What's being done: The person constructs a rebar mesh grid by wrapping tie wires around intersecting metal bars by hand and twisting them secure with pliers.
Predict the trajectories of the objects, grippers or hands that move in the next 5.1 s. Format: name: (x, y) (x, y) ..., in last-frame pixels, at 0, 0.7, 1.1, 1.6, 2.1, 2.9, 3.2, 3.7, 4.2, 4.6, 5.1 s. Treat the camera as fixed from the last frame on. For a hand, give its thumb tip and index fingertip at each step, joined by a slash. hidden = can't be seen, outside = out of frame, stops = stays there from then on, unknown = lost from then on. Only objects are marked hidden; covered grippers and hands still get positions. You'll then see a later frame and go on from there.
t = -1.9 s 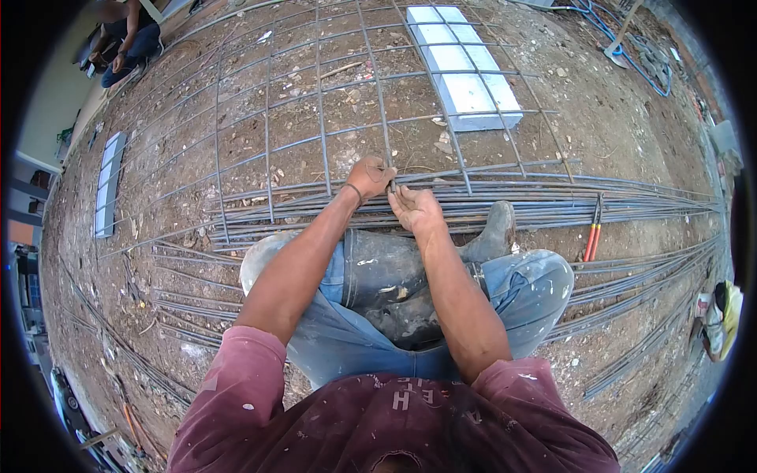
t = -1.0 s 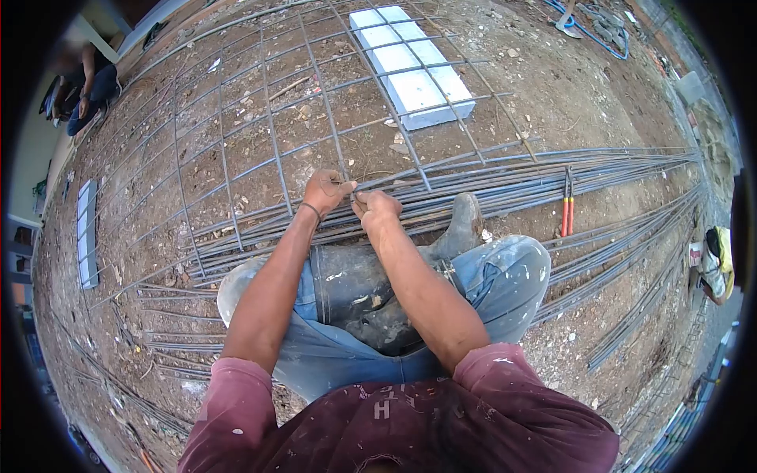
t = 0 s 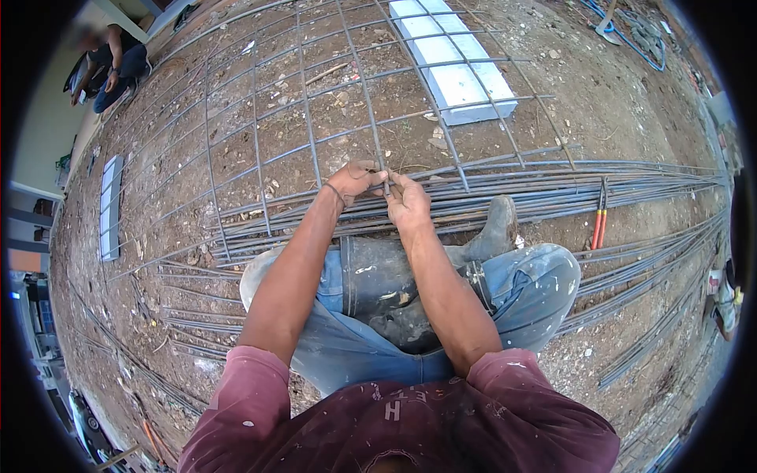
red-handled pliers: (602, 213) (602, 213) (602, 213) (602, 213) (602, 213) (602, 213) (602, 213) (598, 211) (607, 193) (467, 128) (438, 165)
thin tie wire: (387, 180) (385, 177) (387, 179) (382, 179) (381, 181) (388, 172) (394, 180) (394, 185) (388, 181) (396, 205) (406, 197)
left hand: (389, 170)/(389, 172) (383, 173)/(379, 179) (385, 168)/(381, 173) (390, 161)/(387, 173) (388, 173)/(384, 178) (389, 165)/(384, 171) (392, 164)/(392, 171) (385, 166)/(387, 172) (385, 172)/(379, 176) (399, 201)/(393, 204) (414, 205)/(412, 200)
right hand: (398, 170)/(391, 168) (387, 173)/(388, 167) (386, 175)/(388, 172) (388, 183)/(377, 180) (378, 181)/(370, 170) (388, 170)/(386, 179) (500, 117)/(504, 113) (584, 218)/(603, 213) (596, 194)/(601, 194) (460, 131)/(472, 121) (442, 164)/(420, 155)

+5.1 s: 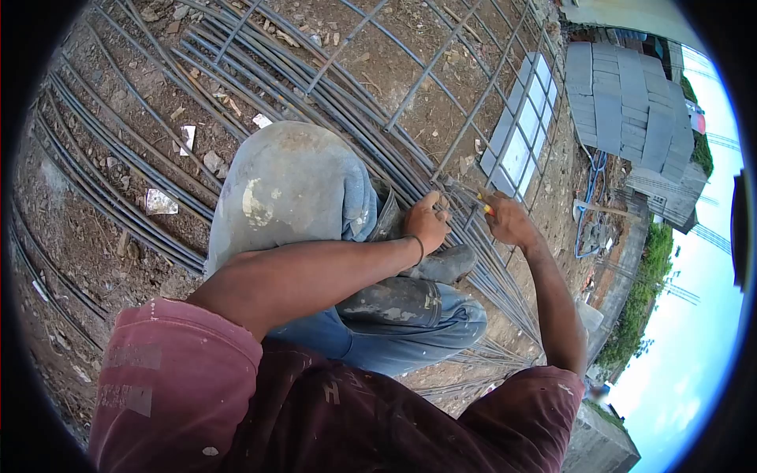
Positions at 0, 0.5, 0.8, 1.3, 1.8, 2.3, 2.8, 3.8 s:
red-handled pliers: (485, 207) (487, 199) (486, 205) (491, 188) (495, 178) (495, 197) (491, 174) (492, 192)
thin tie wire: (442, 197) (449, 196) (450, 190) (454, 178) (439, 167) (440, 172) (441, 174) (446, 177)
left hand: (443, 210)/(444, 205) (439, 208)/(440, 202) (469, 192)/(444, 187) (472, 153)/(485, 168) (423, 144)/(428, 154) (425, 145)/(431, 156) (426, 167)/(433, 183) (463, 164)/(476, 173)
right hand: (490, 212)/(481, 186) (491, 201)/(498, 197) (479, 225)/(495, 224) (499, 198)/(509, 182) (509, 174)/(513, 169) (504, 219)/(511, 218) (510, 180)/(510, 154) (504, 207)/(513, 185)

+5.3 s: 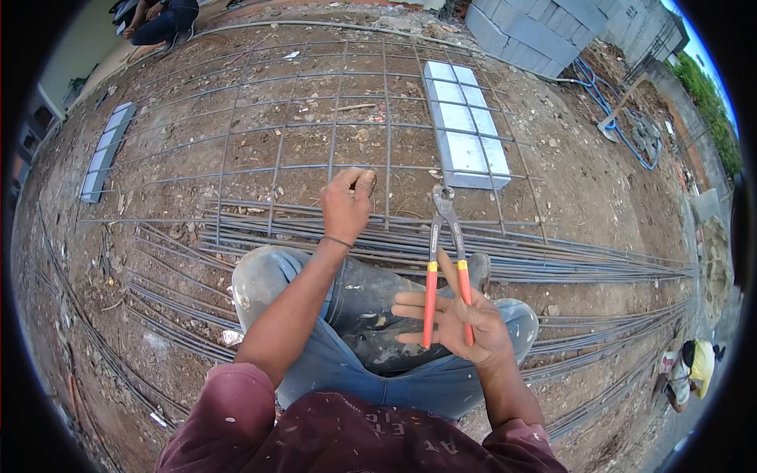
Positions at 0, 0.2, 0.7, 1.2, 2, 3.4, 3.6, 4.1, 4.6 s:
red-handled pliers: (447, 266) (484, 213) (466, 192) stops
thin tie wire: (368, 184) (351, 174) (338, 184) (387, 224) (401, 234) (341, 304) (343, 310) (357, 236) (357, 245)
left hand: (370, 171)/(367, 179) (339, 147)/(354, 155) (331, 165)/(341, 170) (375, 204)/(388, 215) (363, 233)/(390, 229) (349, 308)/(357, 312) (346, 325)/(368, 298) (324, 191)/(321, 188) (330, 186)/(331, 189)
right hand: (460, 298)/(436, 254) (480, 232)/(473, 222) (465, 205)/(483, 189) (403, 202)/(390, 199) (431, 228)/(427, 210) (354, 223)/(355, 221) (340, 227)/(343, 225) (374, 219)/(371, 222) (368, 238)/(365, 244)

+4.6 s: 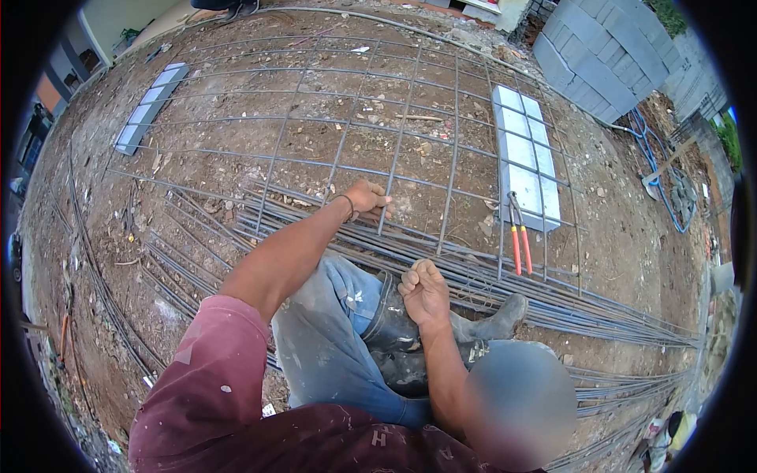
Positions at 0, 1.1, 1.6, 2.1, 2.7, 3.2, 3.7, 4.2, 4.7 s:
thin tie wire: (412, 267) (376, 227) (365, 236) (370, 224) (369, 233) (391, 232) (381, 222) stops
left hand: (390, 196)/(389, 199) (369, 217)/(374, 215) (364, 223)/(361, 228) (358, 231)/(359, 241) (377, 220)/(379, 225) stops
right hand: (424, 262)/(419, 267) (372, 221)/(369, 232) (371, 218)/(371, 221) (371, 207)/(373, 212) (375, 243)/(371, 238) (411, 233)/(413, 228) (383, 202)/(386, 210) (391, 194)/(390, 200) (386, 211)/(392, 212)

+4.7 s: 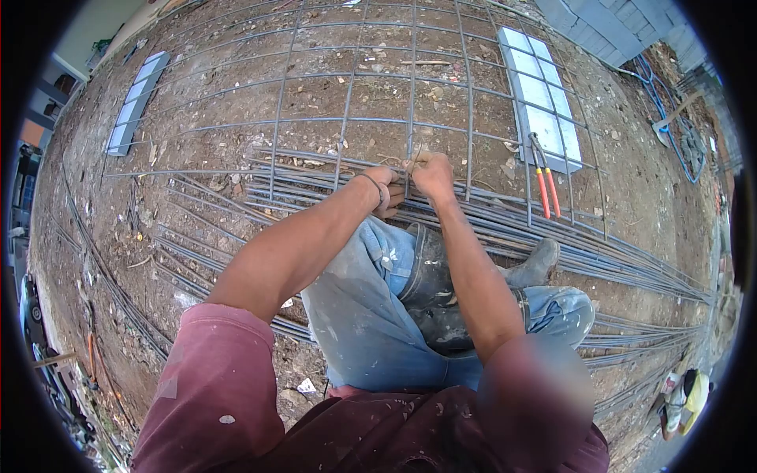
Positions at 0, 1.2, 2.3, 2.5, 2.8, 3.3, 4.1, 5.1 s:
thin tie wire: (402, 168) (398, 184) (403, 178) (400, 169) (395, 162) (401, 164) (396, 187) (393, 177)
right hand: (408, 160)/(413, 161) (391, 189)/(393, 169) (401, 181)/(403, 181) (398, 157)/(402, 157) (397, 151)/(394, 146) (397, 157)/(395, 154) (408, 189)/(404, 186) (405, 165)/(404, 162)

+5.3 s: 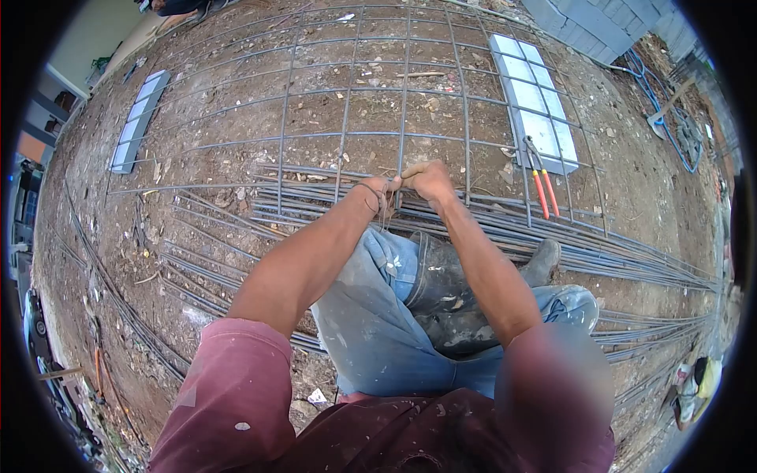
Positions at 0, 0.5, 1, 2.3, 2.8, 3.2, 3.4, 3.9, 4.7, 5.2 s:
thin tie wire: (390, 193) (390, 195) (389, 188) (398, 185) (392, 173) (387, 171) (382, 172) (382, 171) (397, 210) (394, 205)
right hand: (406, 181)/(404, 173) (410, 181)/(407, 176) (412, 179)/(409, 178) (405, 178)/(409, 176) (394, 158)/(398, 158) (396, 159)/(396, 156) (395, 158)/(394, 155) (403, 159)/(402, 157) (411, 201)/(408, 195) (419, 196)/(414, 189)

